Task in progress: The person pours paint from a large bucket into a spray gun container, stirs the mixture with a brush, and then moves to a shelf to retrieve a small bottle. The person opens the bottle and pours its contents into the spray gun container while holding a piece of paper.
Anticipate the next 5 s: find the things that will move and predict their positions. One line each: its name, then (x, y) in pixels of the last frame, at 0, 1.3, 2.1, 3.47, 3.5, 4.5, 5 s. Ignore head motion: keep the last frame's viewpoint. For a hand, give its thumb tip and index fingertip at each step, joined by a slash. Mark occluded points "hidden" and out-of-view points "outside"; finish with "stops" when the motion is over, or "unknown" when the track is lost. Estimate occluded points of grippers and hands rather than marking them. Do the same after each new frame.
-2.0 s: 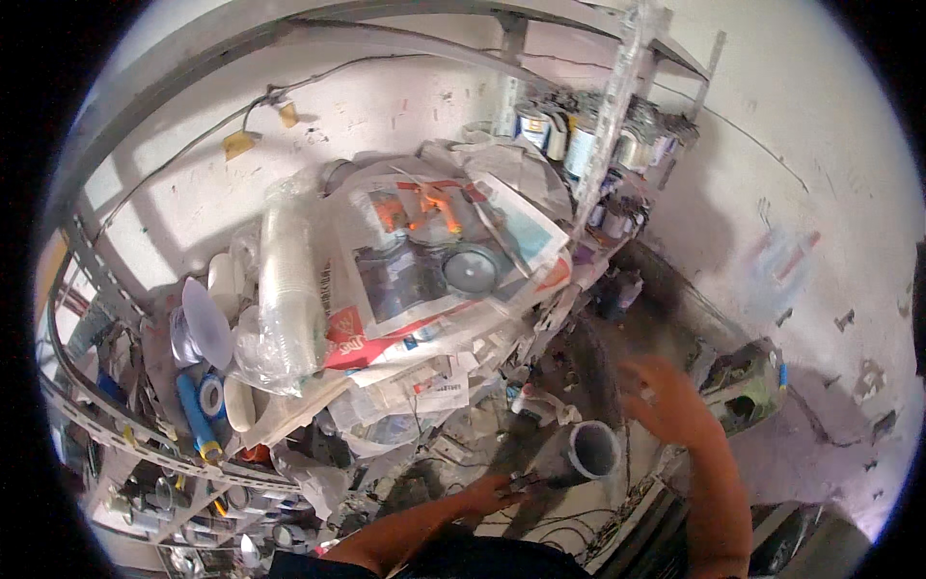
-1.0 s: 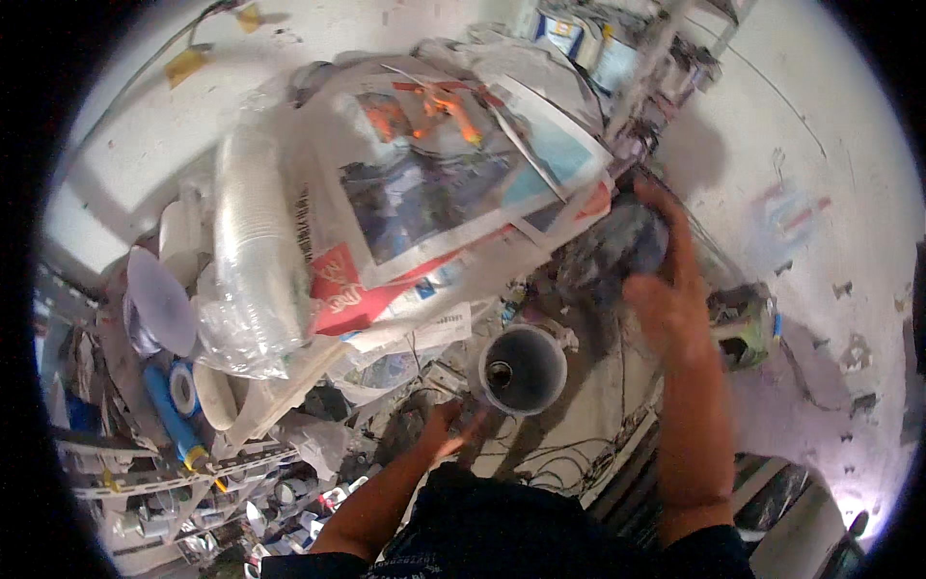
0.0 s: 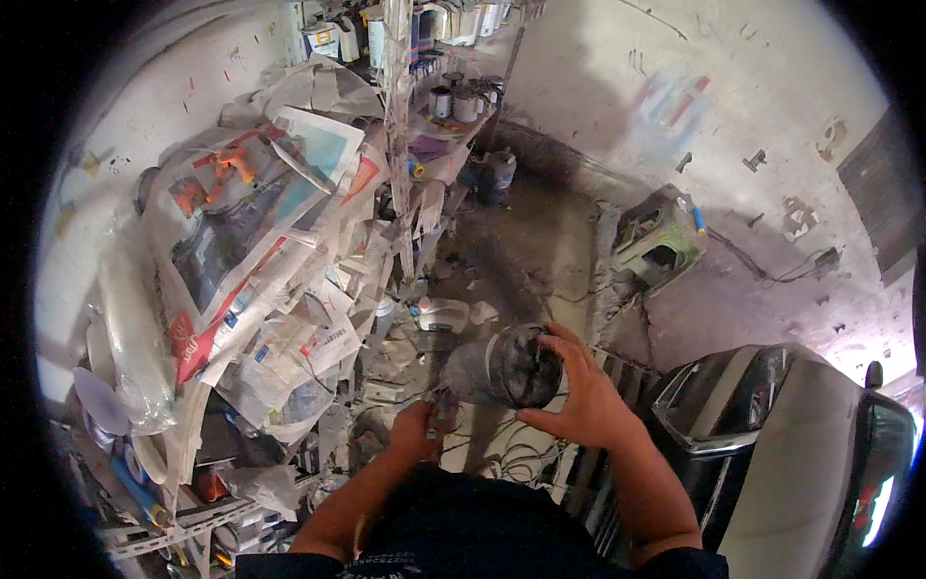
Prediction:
spray gun with grey paint cup: (470, 375) (530, 406) (544, 365) (267, 74) (270, 71) (259, 87) (259, 87)
round grey paint cup lid: (530, 366) (601, 408) (623, 363) (270, 46) (276, 44) (250, 48) (250, 48)
left hand: (443, 424)/(434, 416) (482, 443)/(476, 431) (493, 423)/(486, 411) (282, 93)/(283, 99) (283, 91)/(283, 96) (160, 299)/(158, 299) (107, 338)/(99, 335)
right hand: (532, 415)/(547, 340) (611, 442)/(581, 378) (607, 392)/(633, 319) (583, 436)/(585, 433) (581, 441)/(583, 437) (563, 447)/(548, 450) (513, 419)/(510, 410)

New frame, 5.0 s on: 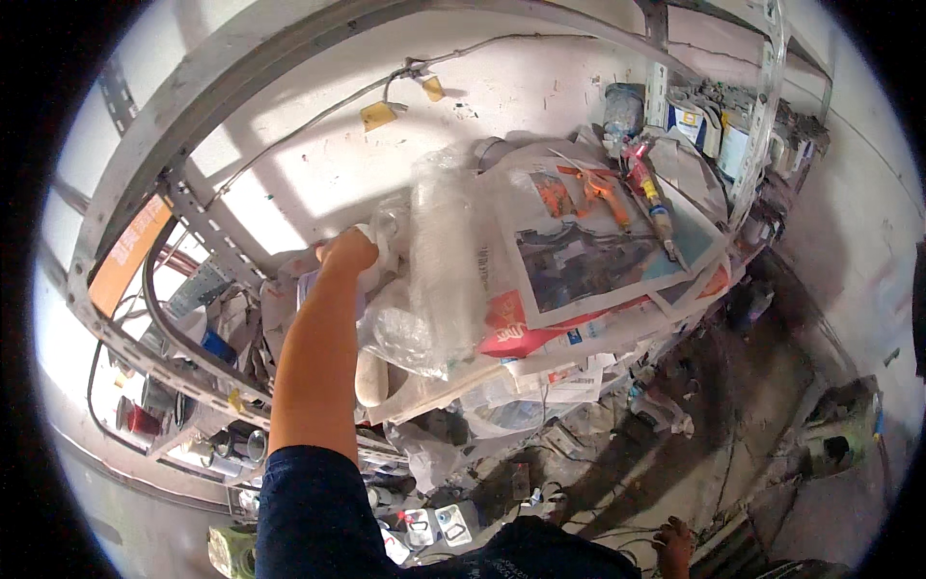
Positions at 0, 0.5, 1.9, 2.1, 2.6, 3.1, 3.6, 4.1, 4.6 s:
white paper towel roll: (369, 256) (329, 192) (467, 461) (491, 456) (448, 384) (356, 232) (368, 253) (368, 253) hidden
white paper towel sheet: hidden hidden (572, 407) (588, 396) (738, 376) (685, 429) (622, 478) (513, 571) outside
left hand: (372, 246)/(359, 237) (314, 178)/(323, 188) (418, 472)/(470, 429) (458, 474)/(497, 426) (431, 369)/(441, 341) (362, 198)/(344, 211) (538, 446)/(535, 413) (490, 578)/(489, 566) outside
right hand: (670, 529)/(672, 520) (660, 526)/(660, 523) (639, 413)/(569, 377) (658, 398)/(591, 364) (776, 354)/(750, 324) (714, 409)/(689, 399) (655, 456)/(631, 451) (537, 565)/(515, 549) outside

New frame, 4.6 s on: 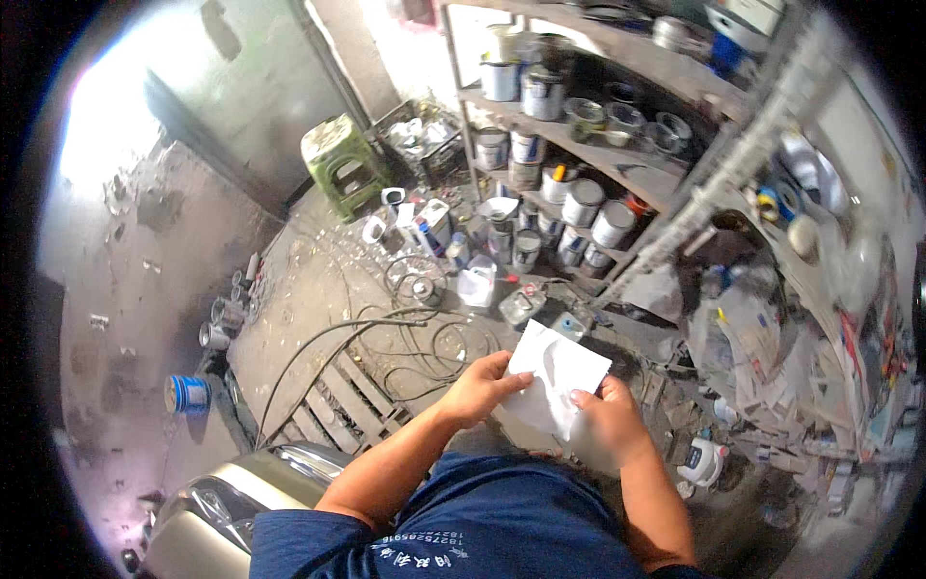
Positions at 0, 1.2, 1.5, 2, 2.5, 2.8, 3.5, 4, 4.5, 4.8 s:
white paper towel sheet: (554, 378) (314, 242) (325, 232) (334, 211) (332, 227) (336, 248) (362, 215) (392, 216) (395, 235) (391, 228)
large rectangular metal solvent can: (434, 226) (434, 226) (434, 226) (434, 226) (434, 226) (439, 218) (410, 212) (386, 238) stops
left hand: (528, 377)/(534, 369) (302, 240)/(311, 240) (322, 226)/(330, 228) (333, 203)/(338, 209) (327, 225)/(330, 227) (331, 246)/(335, 248) (358, 215)/(362, 216) (383, 219)/(391, 215) (387, 236)/(390, 242) (385, 229)/(389, 235)
right hand: (575, 392)/(569, 377) (339, 241)/(339, 242) (340, 216)/(344, 217) (348, 205)/(349, 209) (415, 224)/(439, 223) (424, 221)/(451, 215) (405, 214)/(426, 199) (382, 231)/(397, 226) (381, 231)/(399, 242) (380, 235)/(395, 236)

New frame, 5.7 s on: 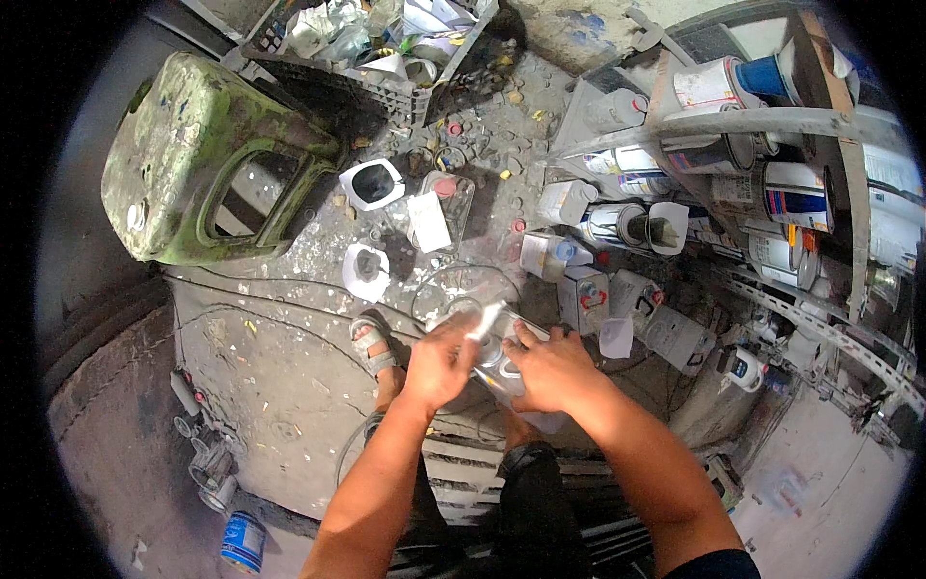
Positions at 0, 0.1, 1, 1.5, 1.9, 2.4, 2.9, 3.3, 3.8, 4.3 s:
white paper towel sheet: (485, 321) (490, 334) (470, 324) (452, 256) (420, 284) (399, 333) (407, 340) (411, 345) (414, 349) (418, 348)
large rectangular metal solvent can: (518, 379) (530, 393) (522, 388) (522, 272) (514, 214) (505, 221) stops
blue plastic can cap: hidden hidden hidden hidden hidden hidden (532, 255) (529, 198) stops
left hand: (472, 338)/(475, 324) (480, 353)/(484, 332) (469, 347)/(470, 322) (429, 265)/(446, 258) (408, 295)/(417, 287) (391, 340)/(399, 335) (399, 345)/(408, 341) (402, 353)/(410, 347) (408, 357)/(415, 348) (410, 357)/(417, 350)
right hand: (526, 404)/(515, 344) (525, 403)/(519, 352) (509, 388)/(507, 350) (527, 306)/(543, 249) (503, 237)/(544, 208) (517, 227)/(544, 214) (523, 261)/(542, 246) (530, 209)/(537, 184) (516, 204)/(532, 196) (514, 198)/(535, 196)

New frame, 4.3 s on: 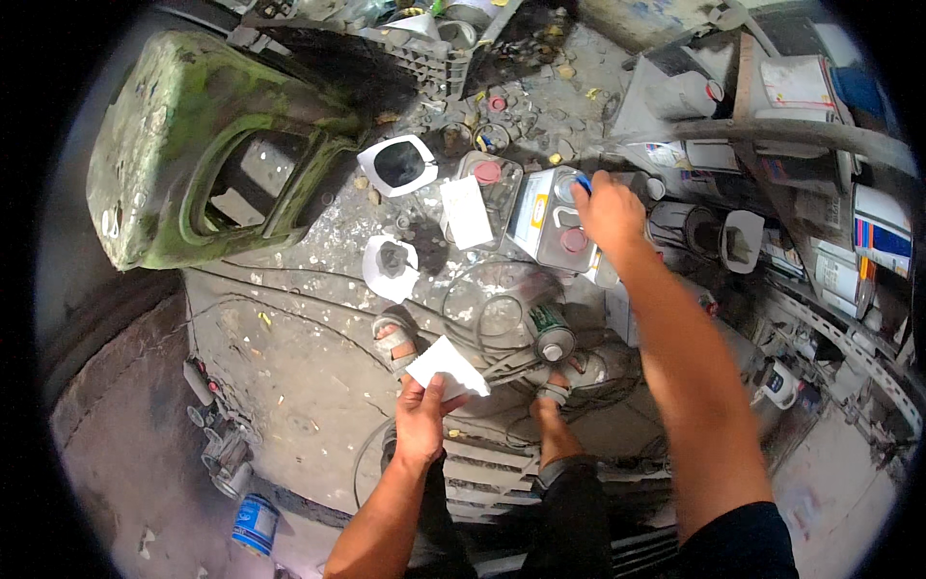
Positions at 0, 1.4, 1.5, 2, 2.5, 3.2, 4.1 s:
white paper towel sheet: (447, 368) (516, 405) (516, 409) (496, 415) (503, 413) stops
small silver-white can stopper: (551, 350) (551, 350) (551, 350) (549, 349) (659, 320) (649, 301) (641, 294)
left hand: (437, 379)/(445, 370) (512, 408)/(515, 401) (512, 413)/(514, 406) (493, 419)/(494, 412) (503, 421)/(505, 413) stops
right hand: (570, 190)/(594, 188) (685, 340)/(683, 333) (683, 357)/(680, 348) (538, 349)/(554, 351) (642, 327)/(651, 327) (643, 308)/(652, 298) (639, 303)/(647, 300)

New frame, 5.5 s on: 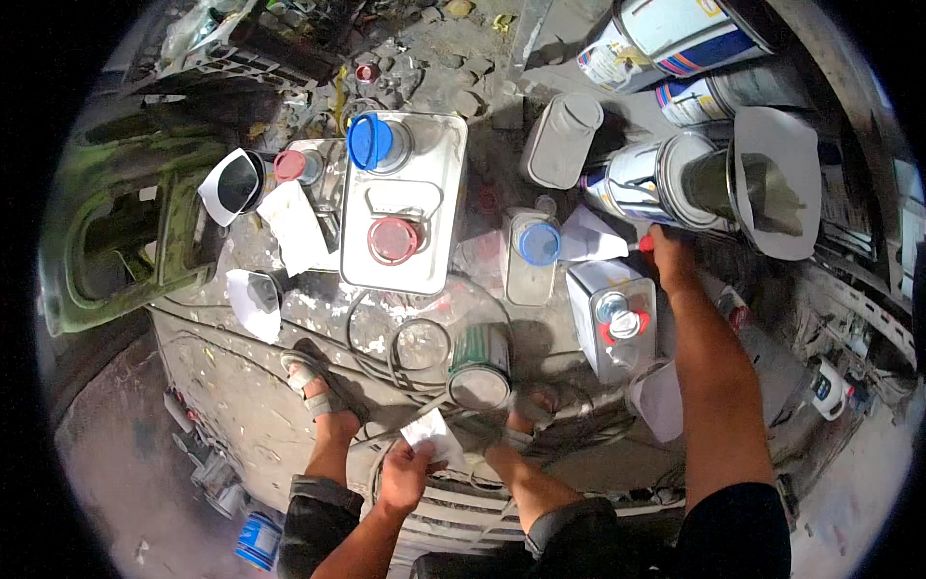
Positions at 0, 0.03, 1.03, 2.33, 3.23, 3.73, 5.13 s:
white paper towel sheet: (431, 437) (433, 440) (473, 493) (497, 509) (546, 525) outside hidden
small red plastic cap: (647, 243) (645, 243) (810, 397) (793, 388) (797, 386) (799, 400) (799, 400)
left hand: (426, 447)/(433, 437) (429, 447)/(436, 438) (467, 502)/(470, 489) (493, 520)/(496, 505) (540, 541)/(546, 517) unknown
right hand: (652, 237)/(653, 227) (652, 232)/(655, 225) (810, 406)/(818, 397) (801, 381)/(805, 381) (796, 386)/(800, 385) outside unknown

